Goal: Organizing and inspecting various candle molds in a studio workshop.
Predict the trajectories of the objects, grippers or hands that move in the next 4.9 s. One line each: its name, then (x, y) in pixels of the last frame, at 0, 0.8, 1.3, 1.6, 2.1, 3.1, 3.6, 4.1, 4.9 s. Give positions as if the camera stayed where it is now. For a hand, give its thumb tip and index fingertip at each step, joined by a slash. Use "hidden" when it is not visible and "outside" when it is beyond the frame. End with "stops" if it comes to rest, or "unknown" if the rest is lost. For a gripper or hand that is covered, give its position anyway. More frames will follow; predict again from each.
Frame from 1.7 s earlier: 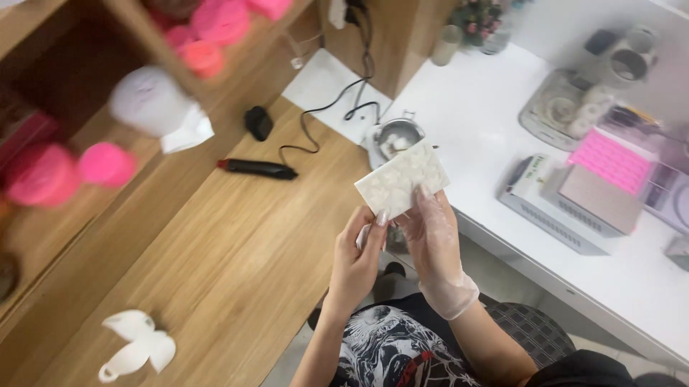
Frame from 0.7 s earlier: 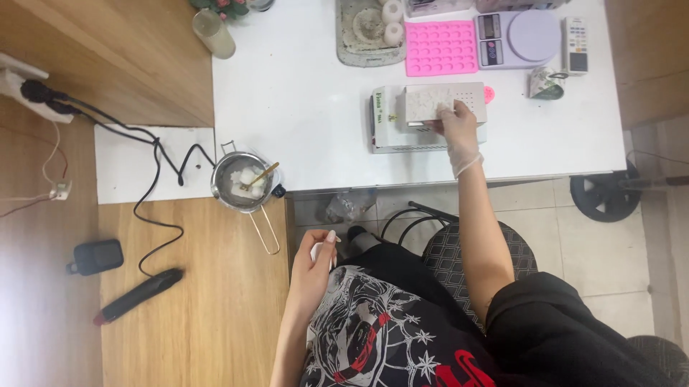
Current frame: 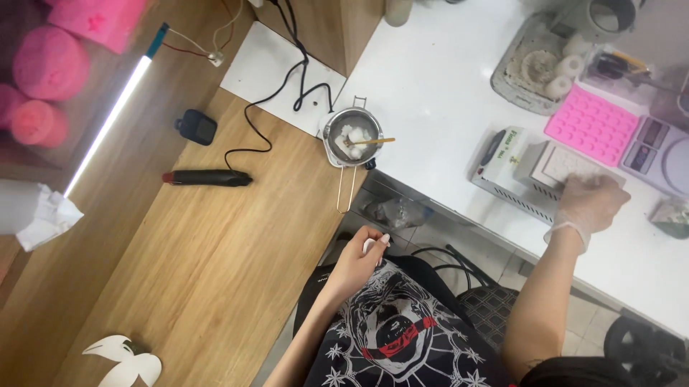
small round white mold: (371, 248) (348, 231) (300, 244) (283, 251) (260, 253) (263, 235) (263, 242) (296, 261) (240, 384)
left hand: (386, 238)/(384, 243) (347, 220)/(346, 217) (298, 239)/(302, 228) (283, 247)/(287, 236) (247, 247)/(253, 238) (256, 219)/(268, 221) (255, 227)/(265, 227) (289, 244)/(293, 244) (229, 370)/(237, 364)

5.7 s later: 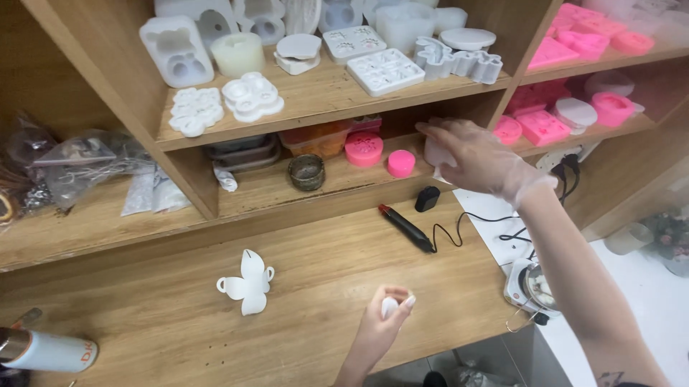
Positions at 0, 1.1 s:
round translucent silicone mold: (439, 148) (478, 160)
small round white mold: (390, 307) (437, 197)
left hand: (410, 301)/(405, 297) (450, 183)/(442, 188)
right hand: (441, 171)/(423, 126) (489, 176)/(489, 125)

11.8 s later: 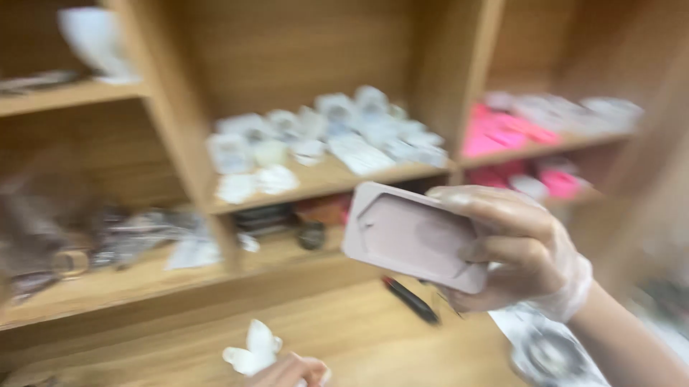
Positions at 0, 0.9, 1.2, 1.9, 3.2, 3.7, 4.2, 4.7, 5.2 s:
mauve rectangular mold with hexagonal cavity: (416, 236) outside outside outside outside outside outside outside outside
left hand: (323, 371)/(327, 364) outside outside outside outside outside outside outside outside
right hand: (439, 266)/(474, 243) outside outside outside outside outside outside outside outside

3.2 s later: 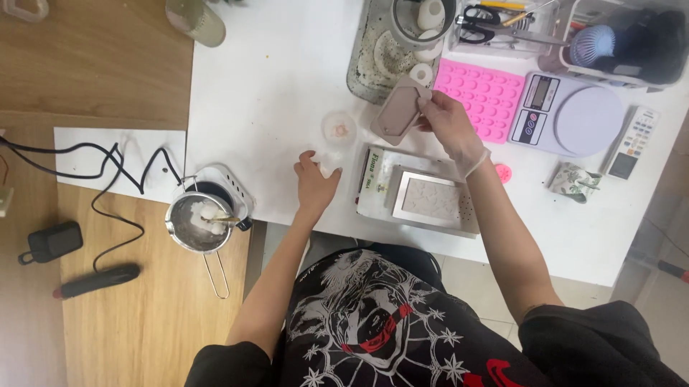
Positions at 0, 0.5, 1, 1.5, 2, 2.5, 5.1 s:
round translucent silicone mold: (339, 129) (341, 131) (304, 122) (293, 126) (290, 140) hidden hidden
mauve rectangular mold with hexagonal cavity: (401, 110) (411, 118) (365, 121) (334, 139) (306, 180) (306, 180) hidden
left hand: (341, 171)/(313, 151) (351, 150)/(331, 111) (317, 139)/(292, 111) (287, 164)/(268, 147) (264, 249)/(261, 240) (174, 331)/(166, 327) unknown
right hand: (422, 102)/(416, 102) (434, 108)/(432, 100) (385, 110)/(384, 104) (353, 129)/(356, 117) (290, 149)/(292, 124) (177, 226)/(187, 202) unknown

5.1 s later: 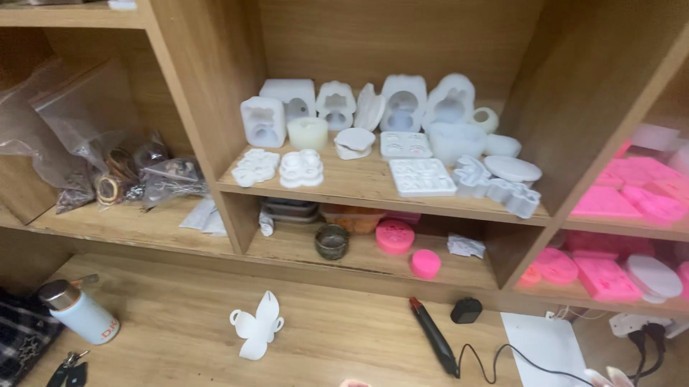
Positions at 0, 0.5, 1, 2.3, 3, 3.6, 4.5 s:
small round white mold: hidden hidden (421, 385) outside outside outside outside
flat white oval mold: (369, 108) (369, 108) (369, 108) (369, 108) (369, 108) (369, 108) (491, 103)

